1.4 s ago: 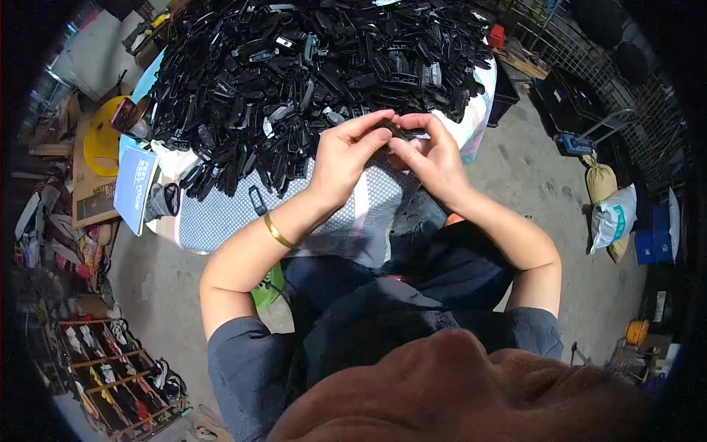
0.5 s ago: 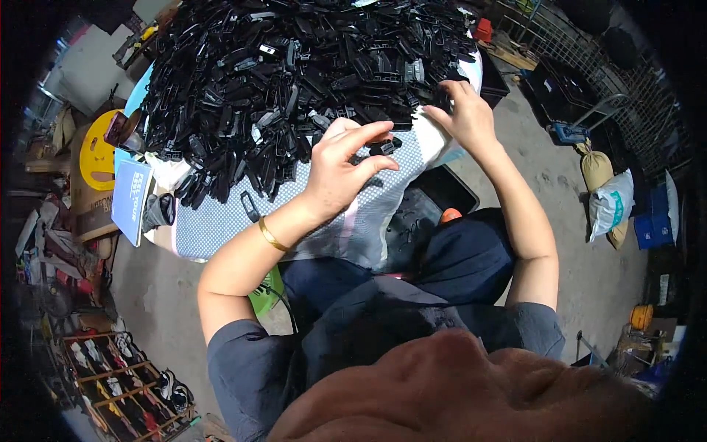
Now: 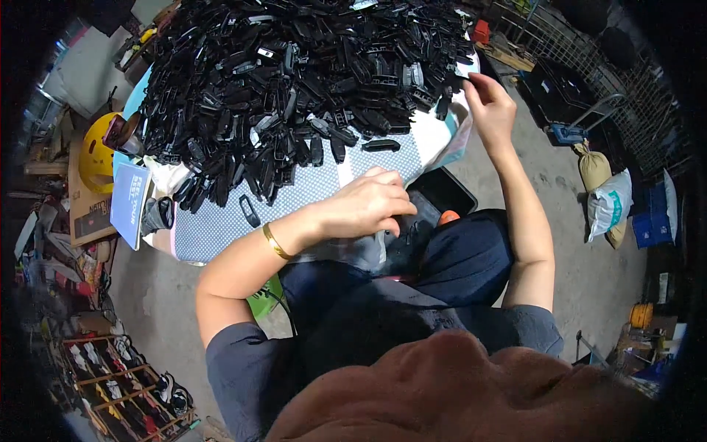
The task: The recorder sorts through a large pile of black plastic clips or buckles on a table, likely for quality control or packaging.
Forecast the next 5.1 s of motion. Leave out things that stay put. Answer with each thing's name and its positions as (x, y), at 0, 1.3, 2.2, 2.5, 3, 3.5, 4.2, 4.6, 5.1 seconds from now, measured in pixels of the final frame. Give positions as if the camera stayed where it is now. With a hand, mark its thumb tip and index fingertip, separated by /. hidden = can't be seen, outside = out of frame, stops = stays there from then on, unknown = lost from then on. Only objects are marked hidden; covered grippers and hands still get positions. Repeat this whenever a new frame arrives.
black plastic clip cover: (380, 145) (383, 141) (326, 102) (355, 115) (366, 122) (370, 132) hidden hidden hidden
black plastic clip cover: hidden hidden hidden hidden hidden hidden (384, 146) (386, 140) (356, 168)
left hand: (398, 231)/(410, 209) (382, 145)/(386, 140) (328, 102)/(321, 90) (354, 125)/(356, 108) (359, 130)/(362, 112) (349, 120)/(361, 106) (374, 147)/(374, 119) (377, 147)/(380, 134) (358, 177)/(355, 157)
right hand: (464, 85)/(468, 74) (358, 22)/(354, 8) (366, 118)/(363, 98) (366, 133)/(363, 110) (376, 133)/(368, 108) (367, 160)/(368, 137) (405, 210)/(403, 199) (403, 217)/(398, 203) (404, 142)/(408, 126)

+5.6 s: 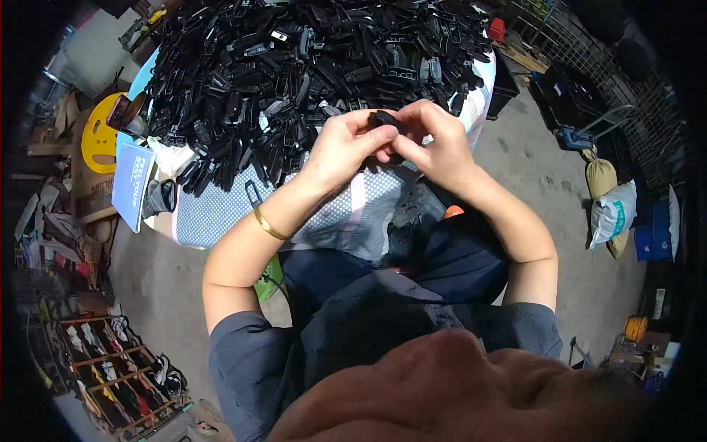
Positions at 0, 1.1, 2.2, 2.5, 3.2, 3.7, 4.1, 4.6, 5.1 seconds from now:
black plastic clip base: (360, 157) (360, 157) (360, 157) (360, 157) (387, 146) (386, 135) (385, 138) (394, 150) hidden
black plastic clip cover: hidden hidden hidden hidden (349, 122) (372, 130) (377, 132) (390, 147) hidden
left hand: (391, 131)/(395, 117) (366, 110)/(381, 97) (375, 127)/(388, 112) (335, 146)/(353, 132) (345, 138)/(344, 100) (372, 138)/(371, 129) (373, 139)/(373, 126) (377, 147)/(391, 133) (426, 162)/(440, 131)
right hand: (390, 138)/(399, 117) (401, 127)/(391, 108) (382, 154)/(389, 145) (400, 217)/(397, 192) (398, 151)/(384, 129) (389, 132)/(378, 125) (393, 138)/(384, 125) (385, 171)/(386, 160) (446, 208)/(450, 192)

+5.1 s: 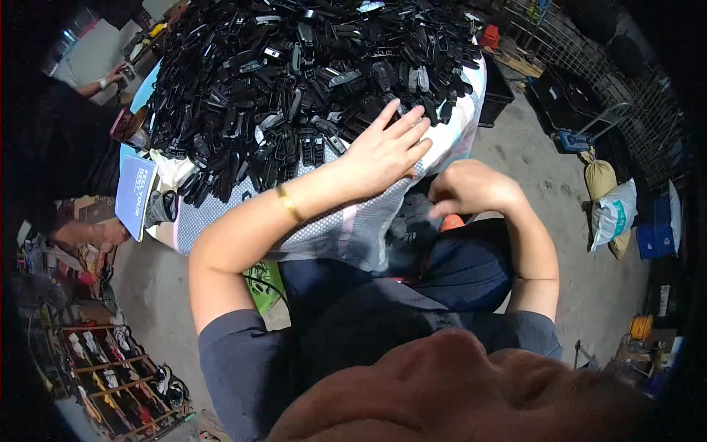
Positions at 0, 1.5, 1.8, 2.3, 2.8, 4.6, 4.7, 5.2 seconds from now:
black plastic clip cover: hidden hidden (419, 98) (379, 155) (387, 168) (381, 165) (372, 156) (376, 138)
left hand: (415, 170)/(426, 140) (371, 177)/(365, 146) (378, 168)/(369, 143) (386, 166)/(390, 143) (394, 182)/(399, 160) (391, 179)/(397, 159) (385, 165)/(390, 144) (373, 146)/(381, 123)
right hand: (436, 215)/(440, 199) (396, 126)/(392, 105) (418, 110)/(425, 101) (388, 164)/(391, 151) (377, 40)/(375, 26) (410, 141)/(417, 129) (415, 139)/(425, 131) (395, 131)/(381, 110)

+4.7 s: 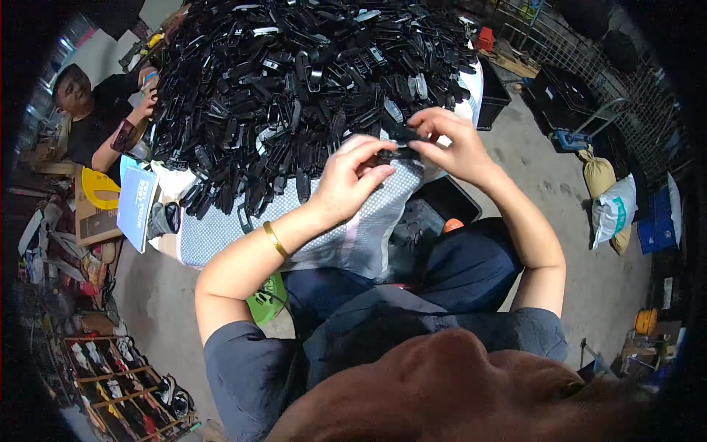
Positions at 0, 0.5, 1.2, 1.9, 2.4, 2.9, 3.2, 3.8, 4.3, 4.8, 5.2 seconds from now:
black plastic clip cover: (373, 164) (377, 145) (382, 152) (398, 174) hidden hidden hidden hidden hidden hidden hidden
black plastic clip base: (407, 136) (397, 141) (388, 154) (398, 174) hidden hidden hidden hidden hidden hidden hidden
black plastic clip base: hidden hidden hidden (399, 152) (399, 152) (404, 158) (409, 136) (394, 132) (392, 136) (395, 141) hidden
left hand: (387, 172)/(391, 151) (375, 153)/(381, 130) (376, 154)/(380, 133) (374, 154)/(379, 128) (350, 168)/(351, 161) (388, 147)/(389, 140) (378, 130)/(387, 119) (376, 127)/(384, 109) (388, 134)/(390, 114) (388, 133)/(399, 120) (360, 160)/(346, 149)
right hand: (415, 145)/(425, 137) (395, 138)/(382, 117) (387, 159)/(387, 142) (402, 188)/(408, 179) (417, 209)/(419, 195) (407, 167)/(407, 154) (413, 151)/(411, 136) (396, 144)/(400, 127) (389, 148)/(399, 125) (386, 160)/(393, 147) (402, 198)/(402, 181)

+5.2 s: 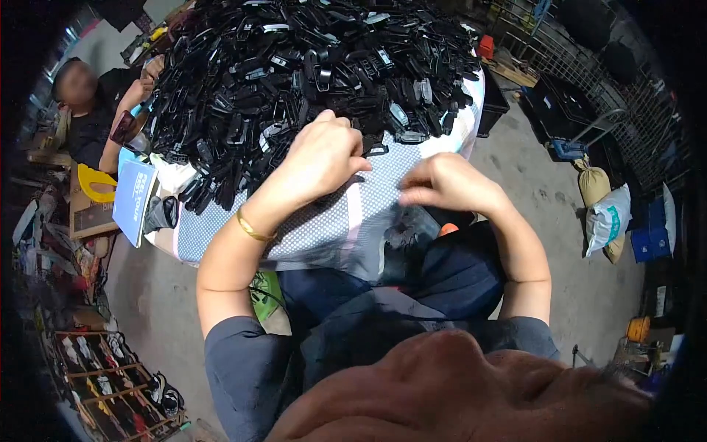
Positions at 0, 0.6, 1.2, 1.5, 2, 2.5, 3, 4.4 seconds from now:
black plastic clip: (410, 137) (405, 143) (396, 137) (397, 137) (400, 139) hidden hidden hidden
left hand: (365, 162)/(352, 151) (374, 149)/(369, 131) (386, 149)/(386, 129) (388, 149)/(389, 129) (387, 136)/(401, 122) (372, 169)/(358, 143) (360, 173)/(361, 164) (389, 195)/(398, 179)
right hand: (404, 201)/(405, 185) (402, 151)/(401, 131) (401, 151)/(404, 129) (406, 153)/(405, 130) (395, 154)/(400, 135) (422, 219)/(429, 204) (393, 120)/(387, 109) (383, 120)/(384, 108)

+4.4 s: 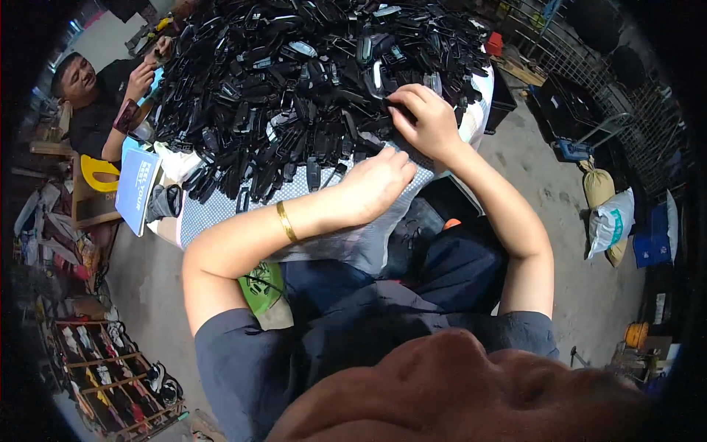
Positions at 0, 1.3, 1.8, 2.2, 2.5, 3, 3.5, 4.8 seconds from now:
black plastic clip cover: hidden (404, 166) (395, 160) (404, 147) (405, 149) (411, 163) (409, 170) hidden
black plastic clip base: hidden (421, 155) (424, 150) (423, 150) (412, 151) (412, 165) (409, 170) hidden
left hand: (397, 187)/(407, 171) (402, 183)/(403, 164) (391, 142)/(400, 140) (401, 160)/(407, 142) (399, 156)/(401, 135) (398, 161)/(409, 148) (412, 182)/(414, 141) (391, 155)/(389, 138)
right hand: (393, 111)/(394, 99) (428, 171)/(419, 150) (427, 167)/(420, 142) (423, 164)/(420, 139) (413, 167)/(413, 143) (402, 183)/(409, 168) (405, 189)/(394, 171) (440, 173)/(422, 156)

